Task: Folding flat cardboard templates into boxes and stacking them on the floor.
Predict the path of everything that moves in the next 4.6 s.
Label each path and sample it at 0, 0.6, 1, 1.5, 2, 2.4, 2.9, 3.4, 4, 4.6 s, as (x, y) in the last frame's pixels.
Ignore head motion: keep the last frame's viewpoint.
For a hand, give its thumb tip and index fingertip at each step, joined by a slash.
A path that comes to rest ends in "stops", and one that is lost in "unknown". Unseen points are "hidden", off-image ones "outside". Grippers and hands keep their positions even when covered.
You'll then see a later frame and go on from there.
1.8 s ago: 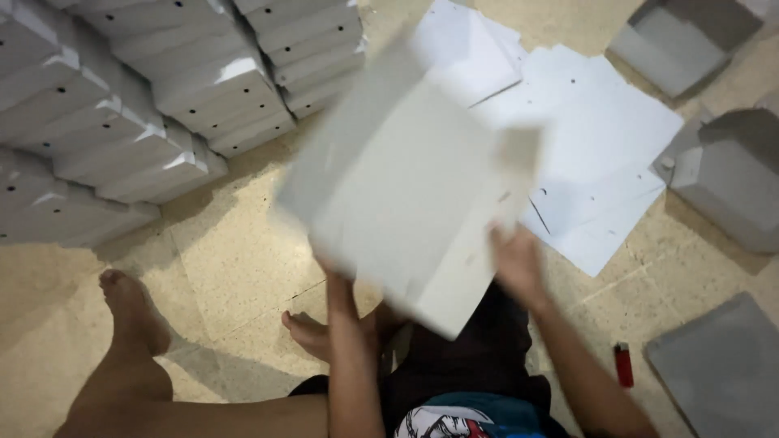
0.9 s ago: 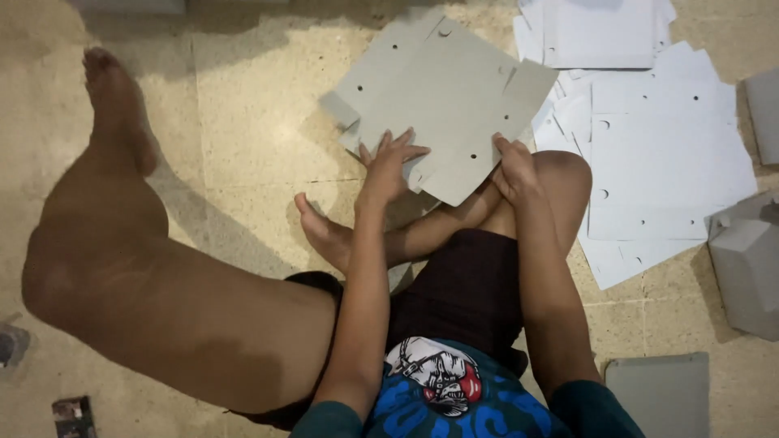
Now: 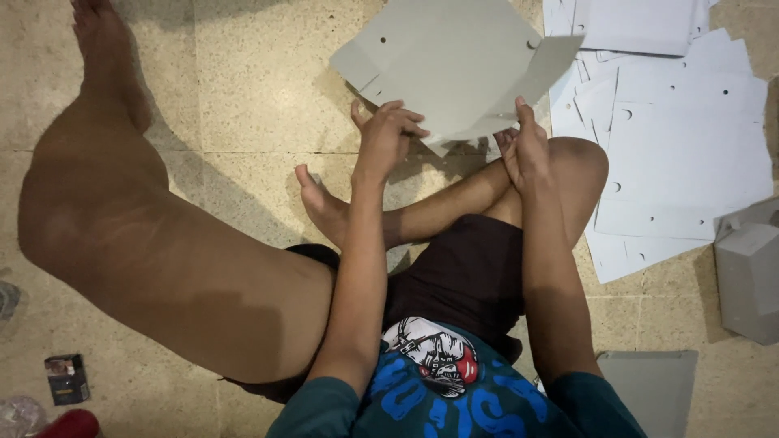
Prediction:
grey cardboard box template: (450, 63) (387, 98) (381, 102) (372, 95) (369, 95) (372, 103) (373, 106) (372, 107) (365, 105) (359, 108)
left hand: (405, 136)/(423, 136) (448, 137)/(445, 111) (463, 139)/(465, 139) (451, 123)/(463, 116) (459, 114)/(469, 105) (460, 100)/(466, 100) (463, 108)/(466, 105) (458, 106)/(461, 106) (457, 107)/(459, 96) (445, 101)/(450, 92)
right hand: (519, 97)/(509, 109) (485, 109)/(478, 121) (465, 128)/(467, 106) (456, 129)/(475, 115) (460, 119)/(472, 103) (463, 119)/(476, 99) (462, 120)/(479, 100) (466, 115)/(479, 99) (471, 118)/(479, 106) (438, 131)/(450, 100)

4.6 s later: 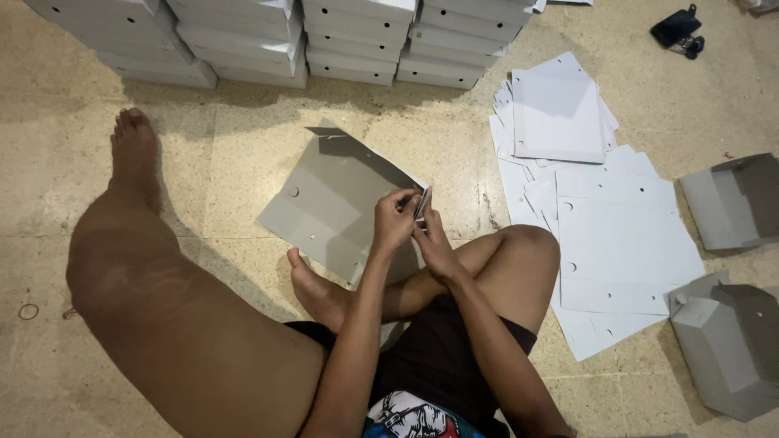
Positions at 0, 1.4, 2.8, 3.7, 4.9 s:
grey cardboard box template: (347, 204) (395, 176) (358, 180) (356, 188) (348, 190)
left hand: (415, 199)/(419, 193) (426, 254)/(419, 223) (403, 222)/(406, 231) (405, 230)/(404, 225) (398, 227)/(399, 223)
right hand: (411, 222)/(420, 199) (464, 197)/(451, 206) (410, 222)/(410, 224) stops

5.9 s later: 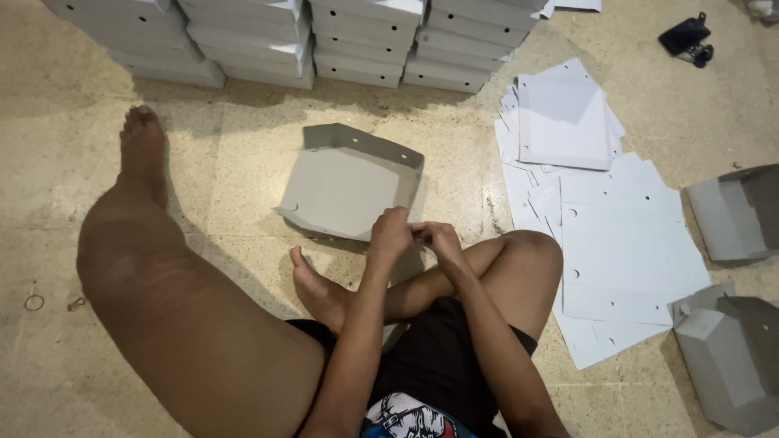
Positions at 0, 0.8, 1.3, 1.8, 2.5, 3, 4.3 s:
grey cardboard box template: (348, 189) (391, 199) (408, 209) (420, 252) (379, 196) (362, 198) (364, 199)
left hand: (406, 221)/(405, 229) (338, 159)/(322, 156) (343, 178)/(346, 192) (382, 184)/(380, 182) (433, 228)/(424, 211) (414, 231)/(413, 236) (406, 230)/(407, 225)
right hand: (421, 232)/(410, 227) (478, 209)/(461, 202) (496, 223)/(476, 205) (477, 202)/(470, 194) (440, 209)/(436, 213) (412, 220)/(416, 218) (413, 227)/(421, 222)

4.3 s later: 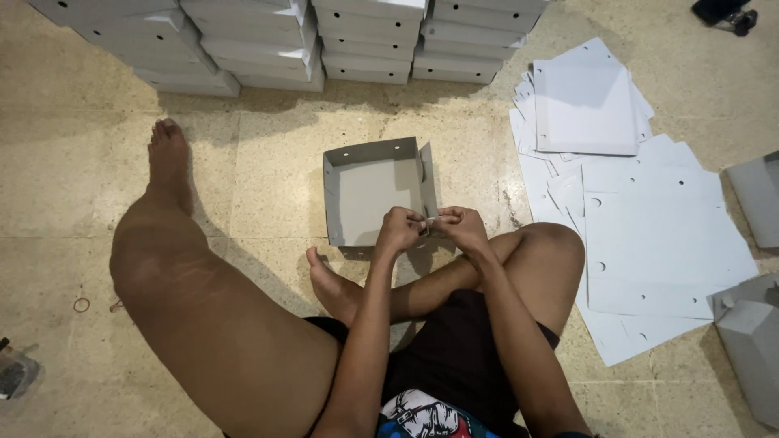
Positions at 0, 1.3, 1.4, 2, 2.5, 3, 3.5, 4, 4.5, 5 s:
grey cardboard box template: (377, 197) (373, 228) (373, 227) (377, 228) (378, 227) (377, 225) (372, 222) (381, 207) (406, 176) (410, 175)
left hand: (420, 227)/(422, 221) (417, 208)/(420, 206) (423, 209)/(422, 200) (426, 201)/(432, 202) (430, 204)/(432, 201) (428, 204)/(430, 200) (424, 200)/(431, 199) (423, 230)/(418, 227) (385, 213)/(393, 197) (384, 208)/(377, 193)
right hand: (428, 224)/(437, 218) (429, 220)/(433, 204) (434, 213)/(433, 204) (441, 211)/(441, 211) (438, 209)/(441, 212) (438, 211)/(437, 204) (421, 233)/(429, 195) (435, 229)/(438, 223) (442, 220)/(443, 222) (431, 218)/(447, 205)

